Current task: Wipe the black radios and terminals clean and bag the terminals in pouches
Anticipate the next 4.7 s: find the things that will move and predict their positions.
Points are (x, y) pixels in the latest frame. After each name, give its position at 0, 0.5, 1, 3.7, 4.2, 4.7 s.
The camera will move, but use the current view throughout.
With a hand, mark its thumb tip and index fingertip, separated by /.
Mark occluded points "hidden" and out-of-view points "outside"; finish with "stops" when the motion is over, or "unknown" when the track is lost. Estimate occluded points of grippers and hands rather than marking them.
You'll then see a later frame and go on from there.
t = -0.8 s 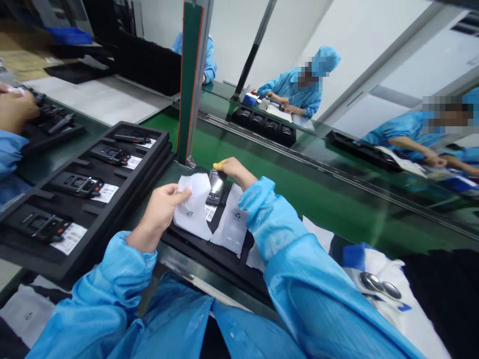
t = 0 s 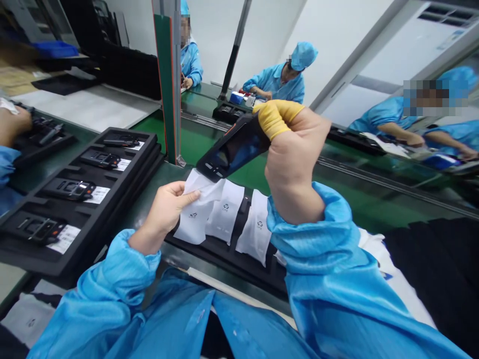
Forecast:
white pouch: (196, 207) (206, 211) (212, 215) (194, 207) stops
black handheld terminal: (234, 148) (237, 147) (242, 153) hidden hidden hidden
black foam tray of pouches: (34, 314) (34, 314) (34, 314) hidden (12, 349) (54, 325)
left hand: (207, 191)/(196, 191) (217, 197)/(205, 195) (217, 192)/(211, 199) (168, 211)/(168, 199) outside unknown
right hand: (261, 103)/(245, 107) (268, 102)/(247, 104) (270, 111)/(253, 111) unknown

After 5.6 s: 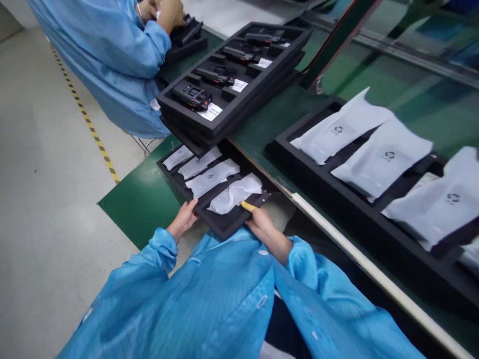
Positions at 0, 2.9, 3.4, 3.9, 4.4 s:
black foam tray of pouches: (404, 189) hidden outside outside outside
black foam tray of pouches: (212, 179) hidden outside outside hidden

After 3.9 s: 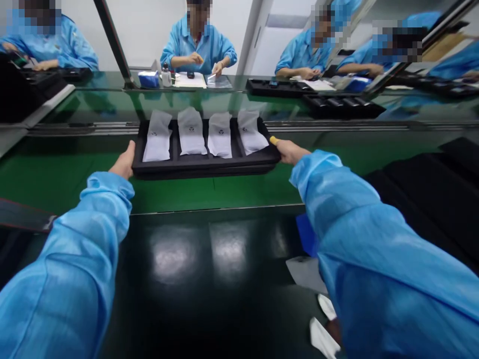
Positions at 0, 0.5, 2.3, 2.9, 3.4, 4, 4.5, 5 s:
black foam tray of pouches: (206, 168) (308, 223) stops
black foam tray of pouches: (206, 145) (291, 164) stops
black foam radio tray: outside outside outside hidden hidden (151, 352) outside outside
black radio: hidden hidden outside hidden hidden (247, 347) stops
black radio: hidden hidden hidden hidden outside (192, 338) (193, 332) (194, 319)
black radio: hidden hidden hidden hidden outside (129, 350) (129, 343) (129, 343)
black radio: hidden hidden hidden hidden (76, 343) (64, 344) (67, 337) (67, 337)
right hand: (269, 141)/(264, 145) outside unknown

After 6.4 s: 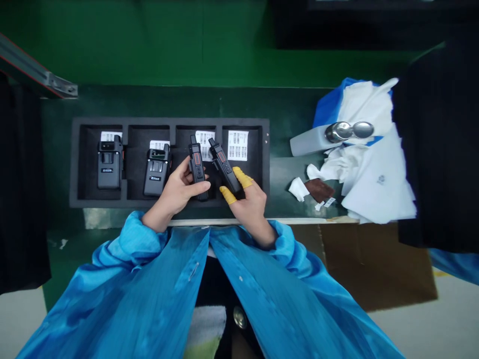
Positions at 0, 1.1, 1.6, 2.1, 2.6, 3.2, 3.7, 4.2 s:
black radio: (225, 170) (236, 177) (241, 178) (241, 178) (238, 177) (246, 136) (239, 135) (238, 138)
black radio: (198, 168) (197, 182) (181, 177) (199, 169) (206, 175) (200, 138) stops
left hand: (211, 184)/(200, 159) (202, 186)/(190, 166) (178, 161)/(184, 161) (198, 195)/(191, 144) (212, 206)/(190, 147) (203, 138)/(207, 138) (181, 154)/(176, 134) (148, 181)/(142, 162)
right hand: (223, 185)/(230, 168) (233, 191)/(238, 172) (249, 179)/(241, 163) (243, 176)/(235, 168) (240, 175)/(234, 172) (246, 139)/(255, 120) (235, 152)/(238, 130) (158, 202)/(172, 184)

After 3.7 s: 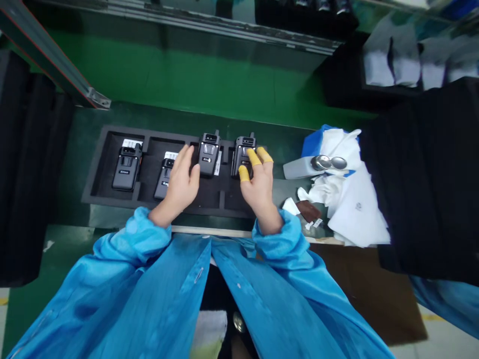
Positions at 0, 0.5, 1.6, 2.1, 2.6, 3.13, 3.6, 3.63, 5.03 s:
black radio: (165, 177) (165, 177) (145, 175) (146, 173) (159, 180) (176, 187) (174, 184) (175, 183) (168, 142)
black radio: (127, 168) (127, 168) (116, 158) (111, 171) (116, 188) (132, 185) (110, 181) (111, 182) (125, 137)
left hand: (195, 164)/(191, 147) (161, 184)/(158, 167) (128, 171)/(87, 148) (120, 190)/(123, 170) (122, 199)/(125, 178) (143, 194)/(128, 180) (98, 193)/(120, 163) (103, 197)/(121, 163) (127, 137)/(127, 138)
right hand: (240, 168)/(243, 151) (166, 205)/(179, 191) (141, 203)/(155, 172) (137, 196)/(159, 163) unknown

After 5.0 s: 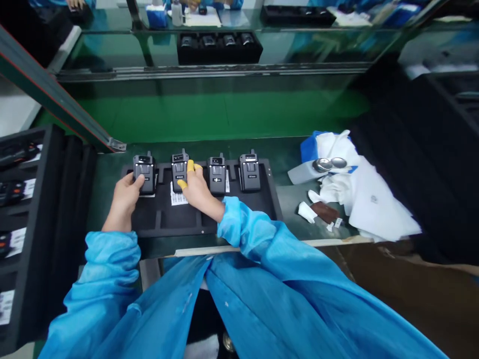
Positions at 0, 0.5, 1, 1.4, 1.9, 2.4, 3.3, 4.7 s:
black radio: (249, 173) (249, 173) (249, 173) (251, 167) (251, 168) (252, 170) (269, 201) hidden
black radio: (144, 174) (159, 173) (159, 173) (159, 173) (159, 173) (159, 173) (159, 173) hidden
small white wipe: (314, 196) (314, 196) (314, 196) (324, 191) (348, 167) (319, 166) (275, 196) hidden
left hand: (145, 173)/(144, 174) (179, 182)/(173, 161) (252, 187)/(248, 166) (268, 178)/(254, 150) (265, 179)/(250, 149) (261, 181)/(245, 148) (271, 210)/(281, 185) unknown
right hand: (178, 182)/(184, 160) (235, 205)/(225, 190) (341, 207)/(327, 200) (329, 195)/(321, 193) (358, 174)/(344, 166) (345, 170)/(330, 179) (299, 197)/(279, 200) (296, 197)/(285, 201)

